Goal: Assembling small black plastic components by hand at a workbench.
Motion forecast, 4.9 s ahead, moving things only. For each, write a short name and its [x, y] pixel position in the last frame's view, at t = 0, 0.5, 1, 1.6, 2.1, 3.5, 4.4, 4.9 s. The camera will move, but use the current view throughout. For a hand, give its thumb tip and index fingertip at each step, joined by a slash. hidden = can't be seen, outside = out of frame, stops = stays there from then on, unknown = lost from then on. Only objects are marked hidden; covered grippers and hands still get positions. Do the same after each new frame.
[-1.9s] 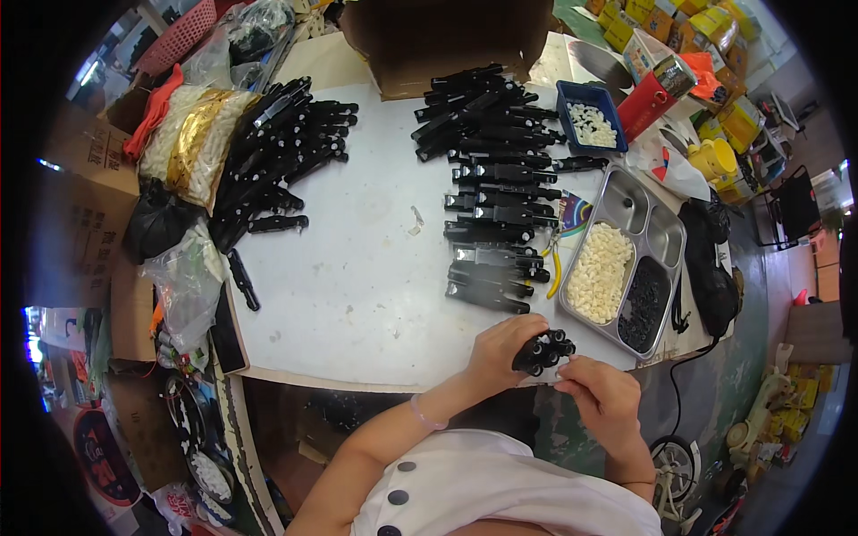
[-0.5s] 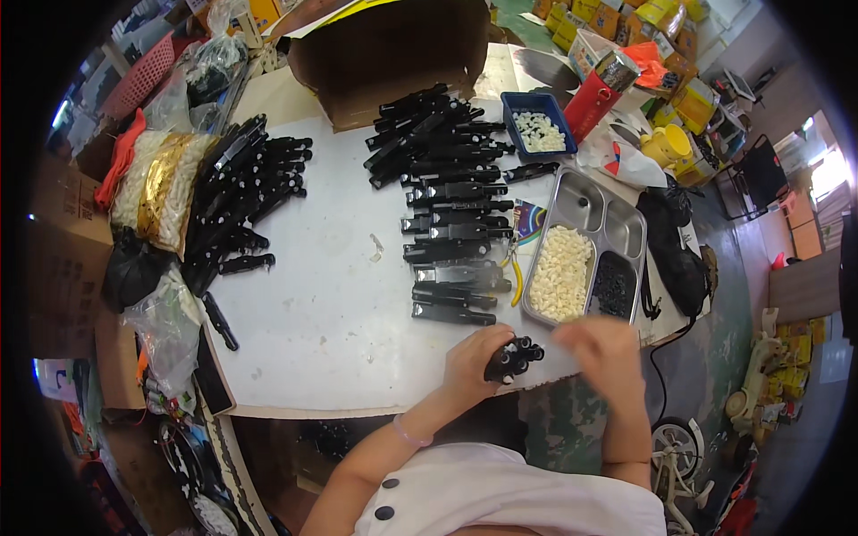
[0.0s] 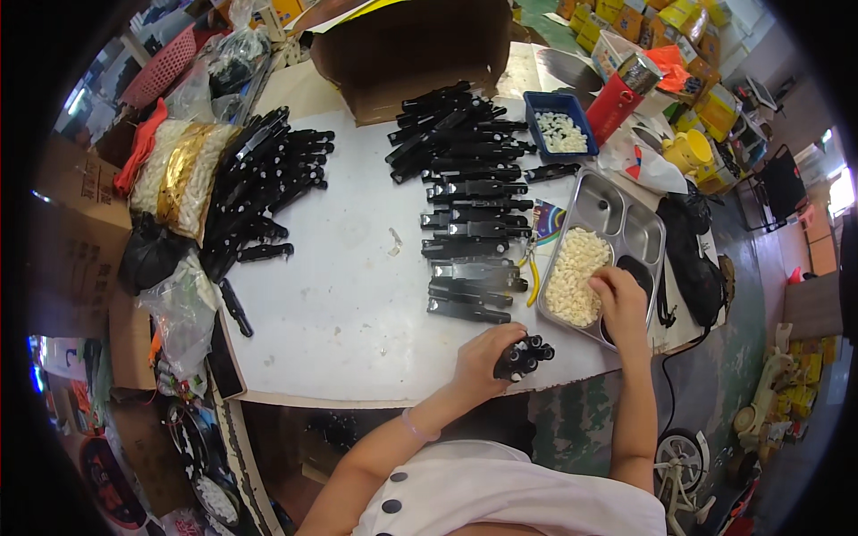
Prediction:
right hand: [592, 284]/[597, 280] [532, 366]/[547, 361] [547, 374]/[548, 362] [512, 418]/[481, 412] [687, 398]/[684, 385] [549, 360]/[561, 354] [555, 393]/[562, 379] [576, 282]/[583, 279]

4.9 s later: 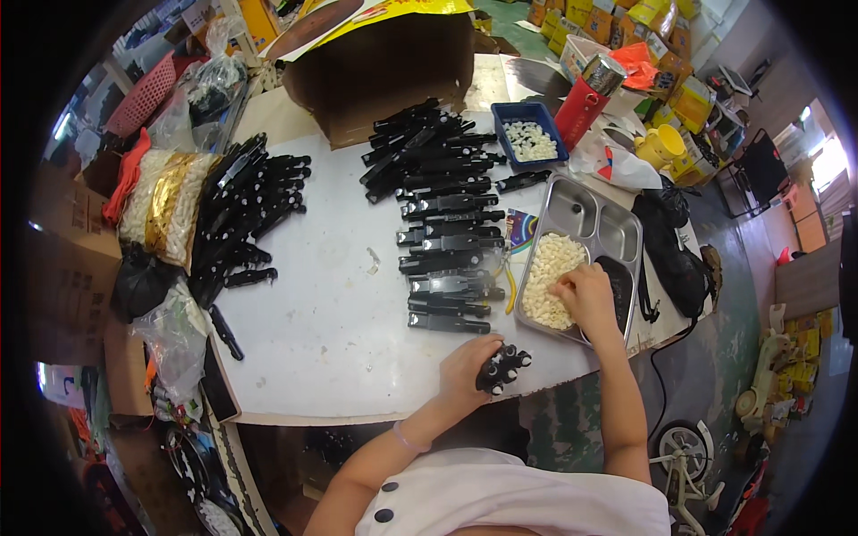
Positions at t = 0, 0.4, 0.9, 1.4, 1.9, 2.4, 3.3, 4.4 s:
right hand: [557, 287]/[563, 284] [543, 336]/[543, 325] [526, 361]/[520, 350] [530, 363]/[527, 348] [544, 371]/[530, 356] [522, 362]/[527, 351] [515, 375]/[518, 357] [521, 379]/[507, 363]

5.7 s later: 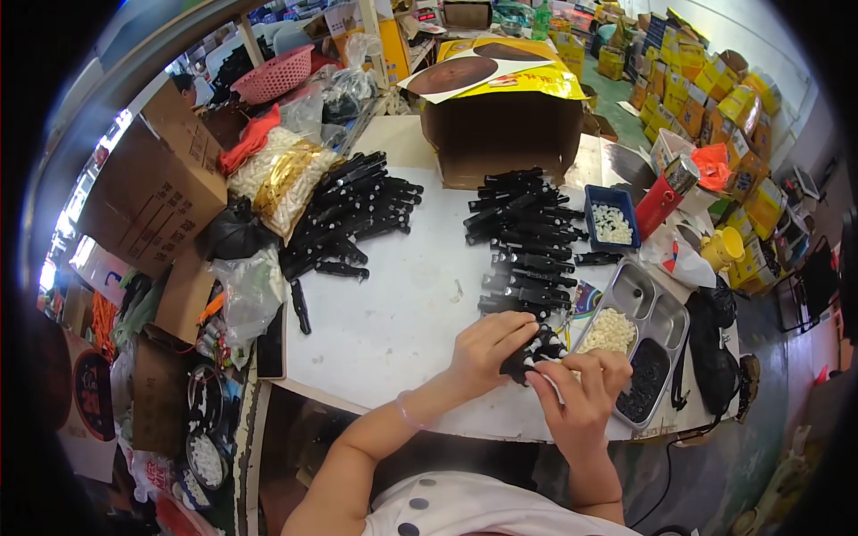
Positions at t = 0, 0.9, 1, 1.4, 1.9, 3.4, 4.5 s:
bundle of black plastic components: [532, 354] [538, 233] hidden hidden hidden hidden hidden
bundle of black plastic components: hidden hidden hidden hidden [396, 212] [410, 346] [467, 392]
left hand: [530, 359]/[533, 323] [568, 269]/[571, 215] [566, 279]/[567, 215] [406, 220]/[406, 210] [396, 235]/[415, 202] [435, 363]/[390, 309] [489, 396]/[479, 366]
right hand: [535, 377]/[544, 369] [587, 371]/[593, 374] [589, 367]/[592, 373] [581, 360]/[582, 369] [458, 343]/[465, 342] [416, 363]/[419, 312] [633, 385]/[638, 381]

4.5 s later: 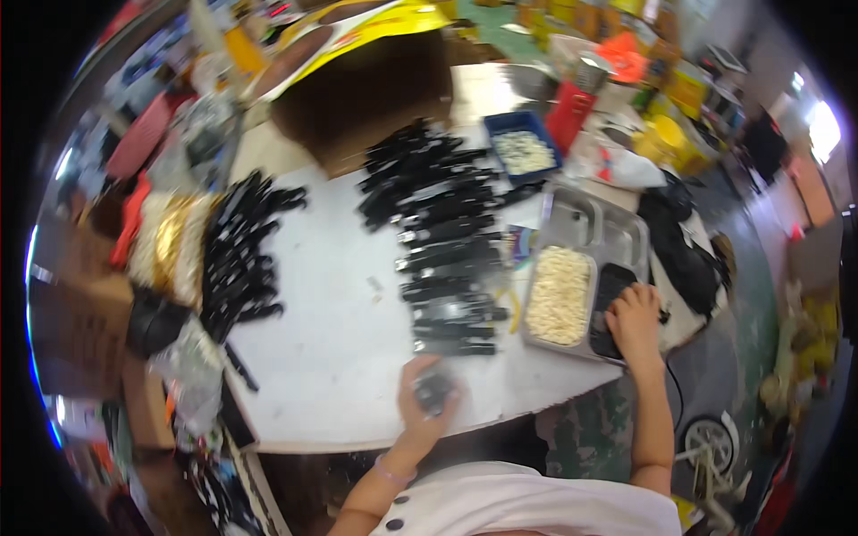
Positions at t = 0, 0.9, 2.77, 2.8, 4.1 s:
bundle of black plastic components: [432, 390] [449, 390] [462, 392] [457, 394] [449, 394]
left hand: [457, 386]/[433, 359] [466, 384]/[444, 359] [478, 385]/[456, 359] [472, 385]/[448, 361] [470, 385]/[449, 361]
right hand: [611, 316]/[615, 310] [630, 305]/[635, 302] [528, 344]/[504, 350] [535, 341]/[513, 342] [610, 317]/[614, 311]

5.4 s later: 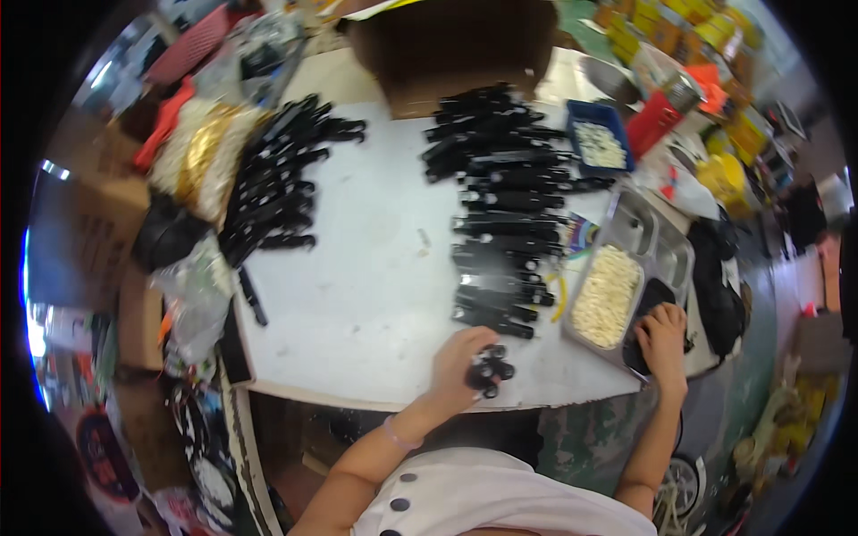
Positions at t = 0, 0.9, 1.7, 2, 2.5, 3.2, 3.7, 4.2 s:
bundle of black plastic components: [489, 370] [492, 365] [490, 368] [493, 367] [465, 371] [466, 369] [467, 369] [489, 369]
right hand: [638, 330]/[644, 326] [532, 371]/[517, 357] [551, 360]/[519, 369] [560, 356]/[528, 366] [643, 340]/[649, 336] [631, 331]/[637, 326] [630, 331]/[636, 326] [624, 328]/[630, 320]

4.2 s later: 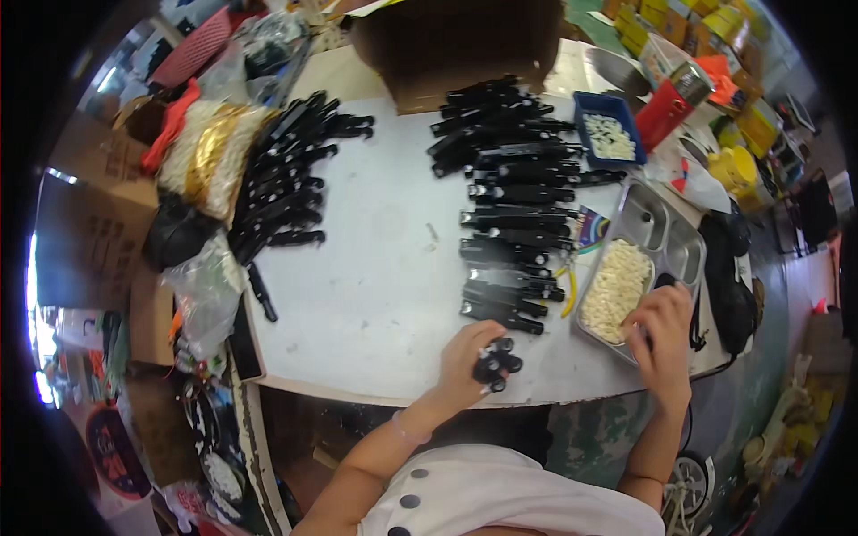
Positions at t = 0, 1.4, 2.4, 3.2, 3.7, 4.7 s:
bundle of black plastic components: [496, 364] [496, 360] [497, 359] [498, 361] [477, 363] [477, 362]
left hand: [511, 367]/[500, 331] [508, 359]/[501, 325] [508, 363]/[502, 326] [511, 366]/[503, 327] [497, 361]/[486, 329] [495, 357]/[486, 328]
right hand: [633, 324]/[639, 316] [523, 367]/[502, 365] [530, 351]/[503, 361] [530, 350]/[497, 362] [660, 325]/[667, 315] [645, 333]/[650, 329]

